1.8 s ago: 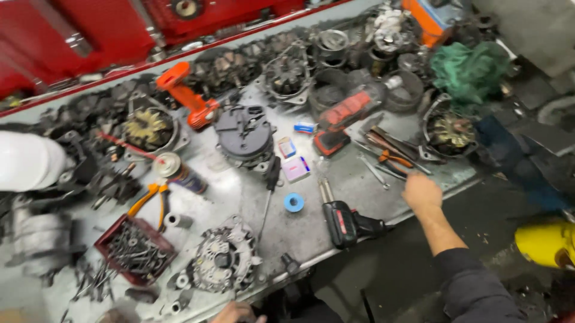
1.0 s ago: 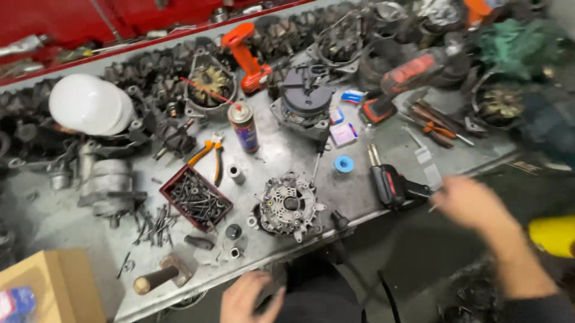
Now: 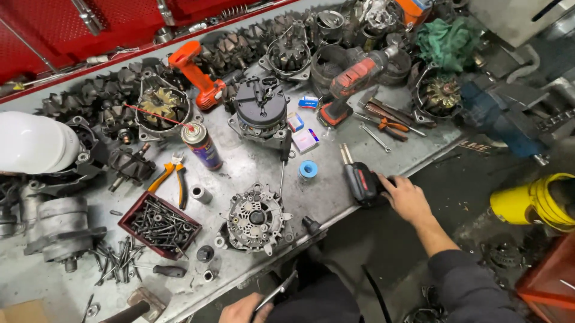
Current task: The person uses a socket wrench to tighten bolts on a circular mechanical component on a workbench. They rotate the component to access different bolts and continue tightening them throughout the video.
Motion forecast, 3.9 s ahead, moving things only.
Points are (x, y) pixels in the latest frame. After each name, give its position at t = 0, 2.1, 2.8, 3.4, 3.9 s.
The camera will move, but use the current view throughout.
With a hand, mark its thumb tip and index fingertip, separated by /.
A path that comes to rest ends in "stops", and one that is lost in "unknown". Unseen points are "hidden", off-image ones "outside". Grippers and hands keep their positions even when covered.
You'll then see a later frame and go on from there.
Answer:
steel T-handle socket wrench: (277, 291) (274, 297) (291, 283) (328, 277) outside
black soldering gun: (363, 182) (376, 166) stops
left hand: (268, 306)/(262, 305) (265, 309)/(264, 302) (283, 298)/(280, 295) (325, 292)/(322, 292) outside

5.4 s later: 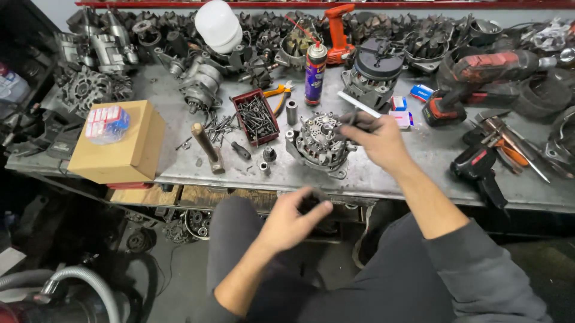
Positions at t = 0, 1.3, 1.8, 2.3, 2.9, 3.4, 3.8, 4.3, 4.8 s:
steel T-handle socket wrench: (359, 111) (341, 131) (342, 131) (346, 128) (345, 128) (347, 132) (346, 130) (360, 129) (347, 132)
round silver alternator with exposed end: (322, 144) (327, 141) (327, 136) (326, 132) (325, 130) (324, 131) stops
left hand: (328, 206)/(327, 202) (340, 140)/(328, 126) (340, 139)/(329, 128) (344, 140)/(332, 130) (345, 142)/(331, 131) (344, 141)/(329, 132) (342, 139)/(327, 132) (326, 120)/(312, 122) (339, 151)/(329, 133)
right hand: (340, 131)/(341, 121) (326, 149)/(336, 150) (333, 149)/(344, 146) (328, 144)/(338, 138) (339, 144)/(347, 148) (332, 144)/(340, 142) (329, 149)/(340, 149) (342, 140)/(339, 133) (332, 146)/(337, 144)

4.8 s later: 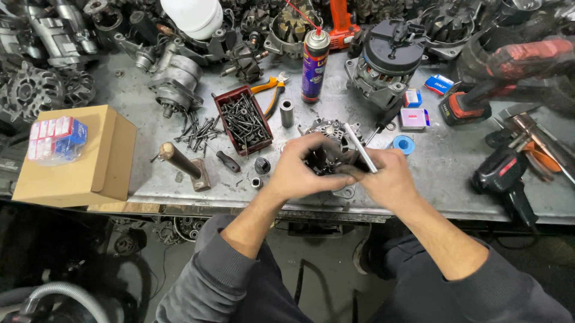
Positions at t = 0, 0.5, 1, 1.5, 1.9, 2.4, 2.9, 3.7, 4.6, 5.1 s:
steel T-handle socket wrench: (359, 151) (360, 151) (360, 154) (354, 147) (395, 130) (371, 137) (335, 147) (326, 136) (331, 128) (355, 110)
round silver alternator with exposed end: (329, 156) (333, 156) (333, 155) (334, 154) (330, 155) (313, 149) (313, 154) (314, 144) (317, 153) (314, 140)
left hand: (353, 180)/(340, 158) (351, 165)/(330, 153) (356, 171)/(339, 159) (343, 201)/(330, 121) (319, 190)/(320, 121) (307, 185)/(295, 121) (328, 175)/(321, 141) (339, 156)/(322, 137) (329, 149)/(328, 135) (327, 148)/(285, 113)
right hand: (342, 169)/(348, 166) (344, 171)/(357, 181) (349, 174)/(361, 170) (345, 173)/(353, 165) (367, 151)/(373, 137) (353, 159)/(353, 140) (326, 172)/(336, 162) (324, 158)/(332, 165) (333, 155)/(326, 143) (342, 138)/(342, 134)

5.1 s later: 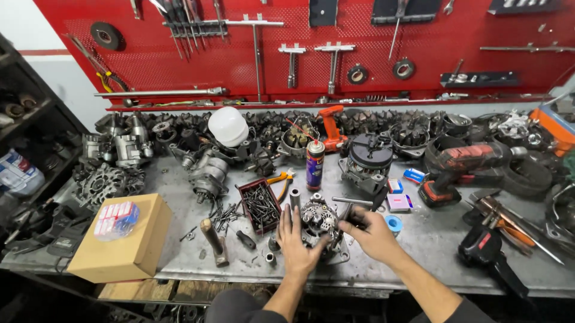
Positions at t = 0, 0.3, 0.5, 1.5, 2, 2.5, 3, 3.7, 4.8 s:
steel T-handle socket wrench: (349, 205) (348, 211) (347, 212) (377, 212) (442, 171) (573, 197) outside (345, 238) (343, 207)
round silver alternator with exposed end: (319, 229) (322, 230) (320, 233) (335, 224) (340, 221) stops
left hand: (330, 236)/(295, 208) (313, 222)/(306, 201) (307, 230)/(300, 208) (318, 227)/(301, 211) outside outside (294, 175)/(284, 181) (291, 195)/(283, 196) (322, 236)/(314, 235)
right hand: (341, 227)/(341, 224) (339, 232)/(341, 228) (340, 233)/(344, 224) (373, 213)/(374, 209) (439, 171)/(438, 166) outside outside (340, 255)/(330, 255) (337, 225)/(348, 220)

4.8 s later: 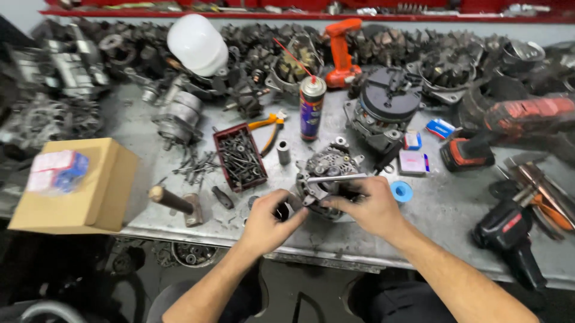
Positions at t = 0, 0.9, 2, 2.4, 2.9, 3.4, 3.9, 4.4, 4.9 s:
steel T-handle socket wrench: (334, 180) (350, 175) (338, 178) (331, 182) (326, 174) (329, 181) (331, 187) (315, 175) (329, 170)
round silver alternator with exposed end: (330, 179) (325, 179) (332, 185) (324, 185) (326, 190) stops
left hand: (306, 213)/(296, 211) (341, 203)/(323, 193) (341, 196)/(332, 188) (343, 202)/(336, 190) (338, 202)/(334, 191) (338, 206)/(332, 196) (335, 208)/(328, 198) (334, 217)/(321, 186) (313, 205)/(302, 173)
right hand: (324, 204)/(338, 197) (346, 206)/(347, 186) (380, 194)/(371, 177) (343, 190)/(339, 172) (350, 181)/(334, 177) (332, 174)/(327, 153) (333, 189)/(350, 179) (313, 186)/(325, 175) (331, 178)/(343, 170)

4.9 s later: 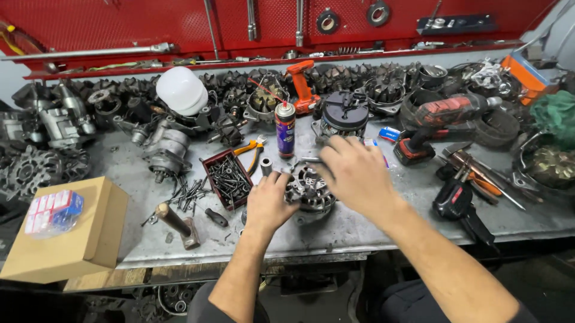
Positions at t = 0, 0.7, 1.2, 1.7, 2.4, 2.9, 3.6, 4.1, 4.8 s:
steel T-handle socket wrench: (313, 161) (311, 172) (311, 166) (323, 173) (311, 173) (312, 172) (304, 175) stops
round silver alternator with exposed end: (309, 190) (305, 182) stops
left hand: (301, 206)/(288, 179) (298, 196)/(291, 188) (312, 196)/(304, 190) (304, 199)/(294, 193) (303, 197)/(293, 191) (305, 198)/(295, 188) (311, 188)/(302, 184) (311, 185)/(302, 180) (313, 187)/(299, 179)
right hand: (315, 168)/(323, 161) (311, 178)/(321, 172) (303, 180)/(308, 173) (301, 188)/(306, 189) (301, 190)/(314, 193) (302, 193)/(311, 194) (305, 195)/(309, 195) (307, 191)/(316, 189) (311, 191)/(311, 188)

